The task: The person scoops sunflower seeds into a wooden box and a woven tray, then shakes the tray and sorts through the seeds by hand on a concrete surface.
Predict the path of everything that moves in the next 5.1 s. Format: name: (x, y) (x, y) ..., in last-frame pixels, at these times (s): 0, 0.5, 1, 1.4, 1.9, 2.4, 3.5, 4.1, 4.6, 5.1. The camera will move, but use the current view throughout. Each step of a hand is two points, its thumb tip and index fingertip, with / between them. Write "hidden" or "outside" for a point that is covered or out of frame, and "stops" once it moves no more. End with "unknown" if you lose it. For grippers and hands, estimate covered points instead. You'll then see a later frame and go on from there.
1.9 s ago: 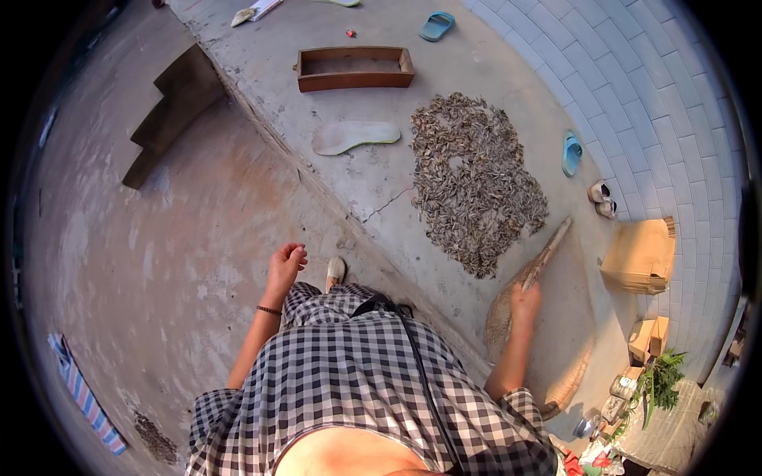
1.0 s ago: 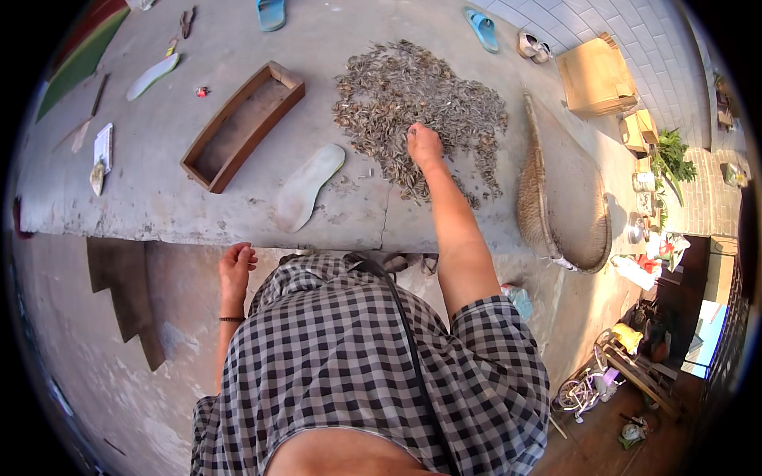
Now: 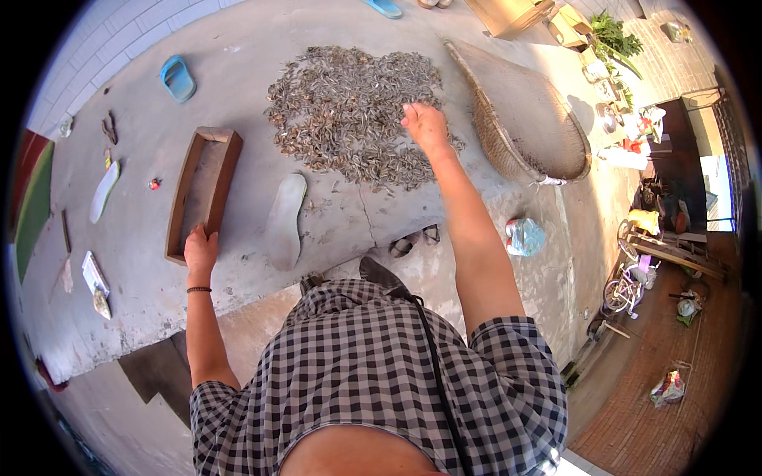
woven winnowing tray: (524, 117) (524, 117) (524, 117) (524, 117) (524, 117) (535, 133) (560, 134) (538, 139) stops
rectangular wooden box: (204, 194) (366, 176) (558, 191) (603, 173) (523, 118) (537, 139) (557, 147) (542, 124) (560, 116) (560, 116)
left hand: (212, 234)/(202, 225) (354, 245)/(342, 240) (527, 237)/(534, 224) (536, 204)/(543, 193) (520, 185)/(522, 167) (518, 185)/(523, 176) (550, 178)/(557, 168) (521, 192)/(525, 184) (519, 160)/(518, 156) (510, 154)/(511, 156)
right hand: (403, 118)/(405, 107) (425, 235)/(421, 217) (538, 223)/(544, 210) (608, 195)/(612, 185) (531, 145)/(534, 117) (542, 156)/(540, 128) (564, 143)/(542, 135) (549, 122)/(533, 117) (546, 137)/(547, 118) (505, 191)/(497, 169)

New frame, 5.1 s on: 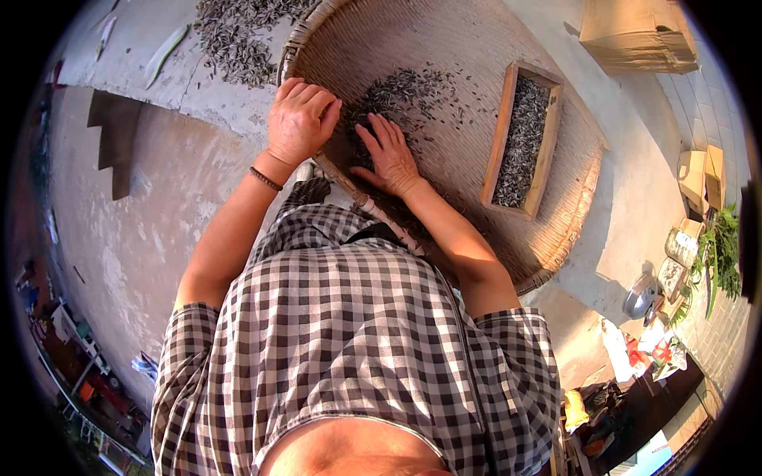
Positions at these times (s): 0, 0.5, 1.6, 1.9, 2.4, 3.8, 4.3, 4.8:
right hand: (356, 168)/(359, 130) (351, 164)/(348, 149) (458, 104)/(486, 91) (387, 94)/(400, 68) (420, 221)/(424, 181) (372, 149)/(362, 157) (560, 122)/(550, 120) (468, 227)/(479, 219)

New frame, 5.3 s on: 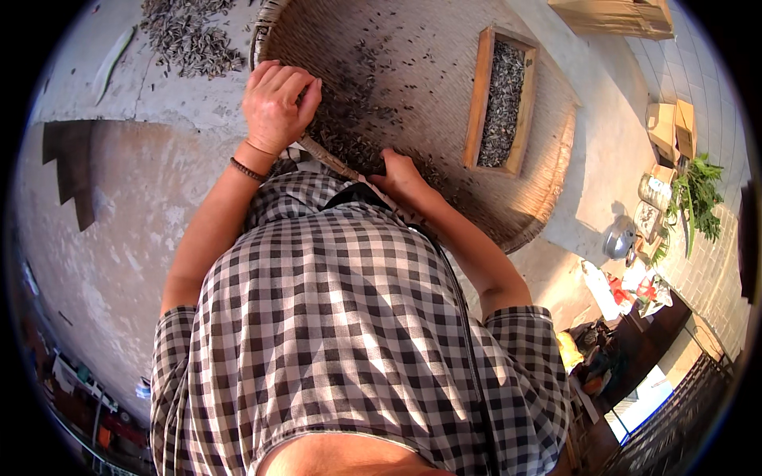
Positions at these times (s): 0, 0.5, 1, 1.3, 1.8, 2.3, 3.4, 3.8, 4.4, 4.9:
left hand: (316, 79)/(309, 83) (315, 80)/(307, 83) (307, 81)/(302, 84) (304, 79)/(300, 81) (300, 82)/(296, 85) (311, 81)/(306, 85) (313, 78)/(306, 80) (309, 77)/(302, 80) stops
right hand: (371, 180)/(383, 163) (351, 131)/(363, 95) (308, 146)/(306, 135) (312, 145)/(311, 141) (331, 123)/(323, 135) (527, 97)/(514, 93) (385, 67)/(387, 62) (317, 106)/(318, 77) (314, 120)/(315, 87) (312, 130)/(308, 98)

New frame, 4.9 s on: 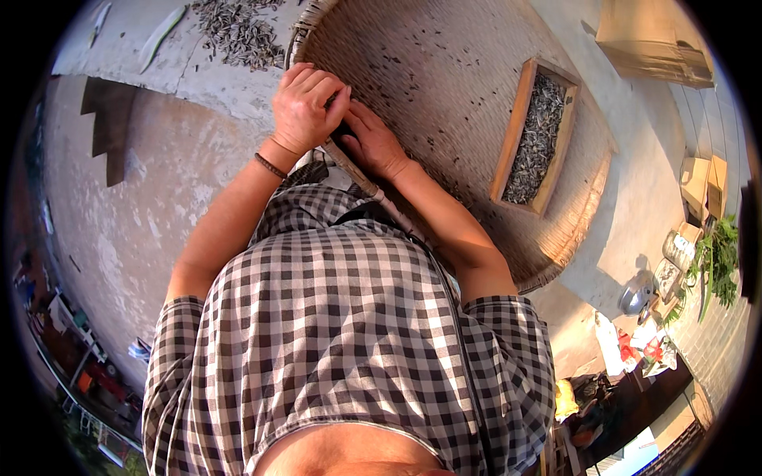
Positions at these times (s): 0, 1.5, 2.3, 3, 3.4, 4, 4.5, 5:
woven winnowing tray: (452, 131) (447, 128) (454, 125) (478, 125) (475, 125) (480, 122) (522, 145) (538, 170)
rectangular wooden box: (536, 137) (536, 137) (536, 135) (606, 186) (602, 251) (605, 258) stops
left hand: (345, 85)/(337, 87) (341, 81)/(334, 86) (346, 84)/(342, 84) (331, 78)/(327, 80) (327, 74)/(324, 77) (293, 50)/(284, 36) (297, 94)/(308, 84) (326, 104)/(334, 93)
right hand: (347, 137)/(347, 106) (414, 129)/(411, 136) (550, 167)/(559, 165) (584, 232)/(578, 232) (582, 270)/(575, 271) (538, 258)/(538, 250) (567, 315)/(587, 306) (598, 371)/(618, 363)

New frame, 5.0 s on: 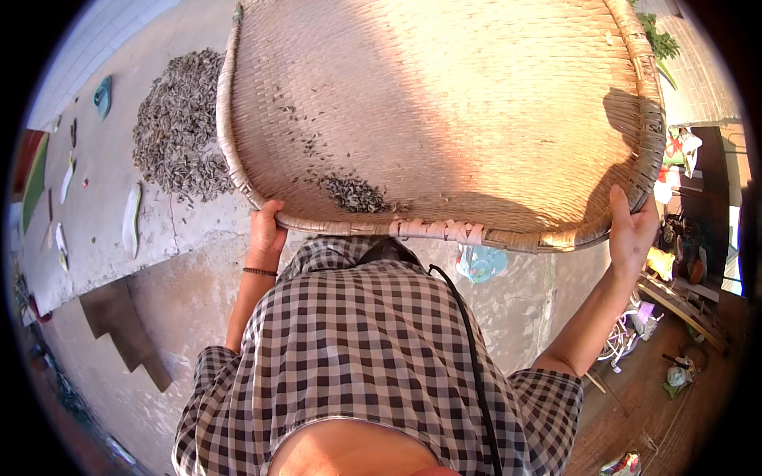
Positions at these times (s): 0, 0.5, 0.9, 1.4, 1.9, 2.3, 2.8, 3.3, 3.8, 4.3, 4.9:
woven winnowing tray: (435, 113) (398, 124) (395, 124) (385, 134) (380, 128) (380, 127) (381, 124) (383, 126) (378, 137) stops
left hand: (284, 198)/(284, 187) (246, 170)/(248, 153) (254, 158)/(255, 150) (263, 151)/(260, 146) (259, 160)/(254, 156) (256, 160)/(251, 159) (257, 159)/(253, 156) (249, 163)/(247, 158) (227, 170)/(223, 163) (236, 166)/(231, 162) (251, 159)/(249, 158)
right hand: (625, 193)/(635, 171) (554, 222)/(560, 209) (527, 203)/(531, 194) (383, 185)/(381, 148) (312, 204)/(296, 184) (315, 200)/(305, 193) (312, 190)/(310, 187) (364, 139)/(367, 146) (559, 131)/(554, 134) (560, 135)/(559, 133) (365, 182)/(358, 152)

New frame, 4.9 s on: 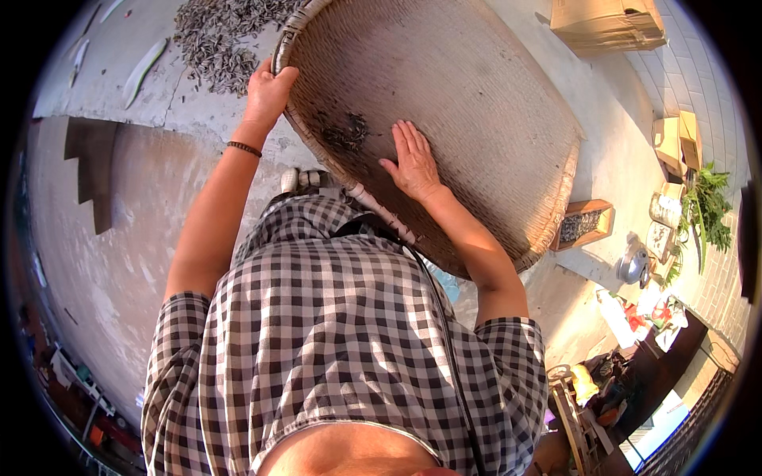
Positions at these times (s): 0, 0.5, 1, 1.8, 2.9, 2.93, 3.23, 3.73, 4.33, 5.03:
woven winnowing tray: (431, 129) (434, 120) (434, 123) (432, 126) (431, 129) (427, 128) (424, 132) (415, 129) (425, 136) (432, 129)
left hand: (292, 69)/(291, 67) (294, 70)/(292, 67) (295, 67)/(294, 64) (298, 69)/(295, 65) (291, 67)/(291, 65) (289, 68)/(289, 66) (273, 67)/(275, 64) (258, 65)/(260, 62) (275, 67)/(275, 65) (289, 69)/(287, 63)
right hand: (385, 156)/(398, 126) (327, 148)/(318, 122) (331, 148)/(323, 124) (355, 159)/(339, 143) (377, 137)/(376, 144) (392, 137)/(390, 144) (560, 190)/(554, 191) (574, 226)/(569, 226) (588, 202)/(591, 202) (398, 118)/(403, 92)

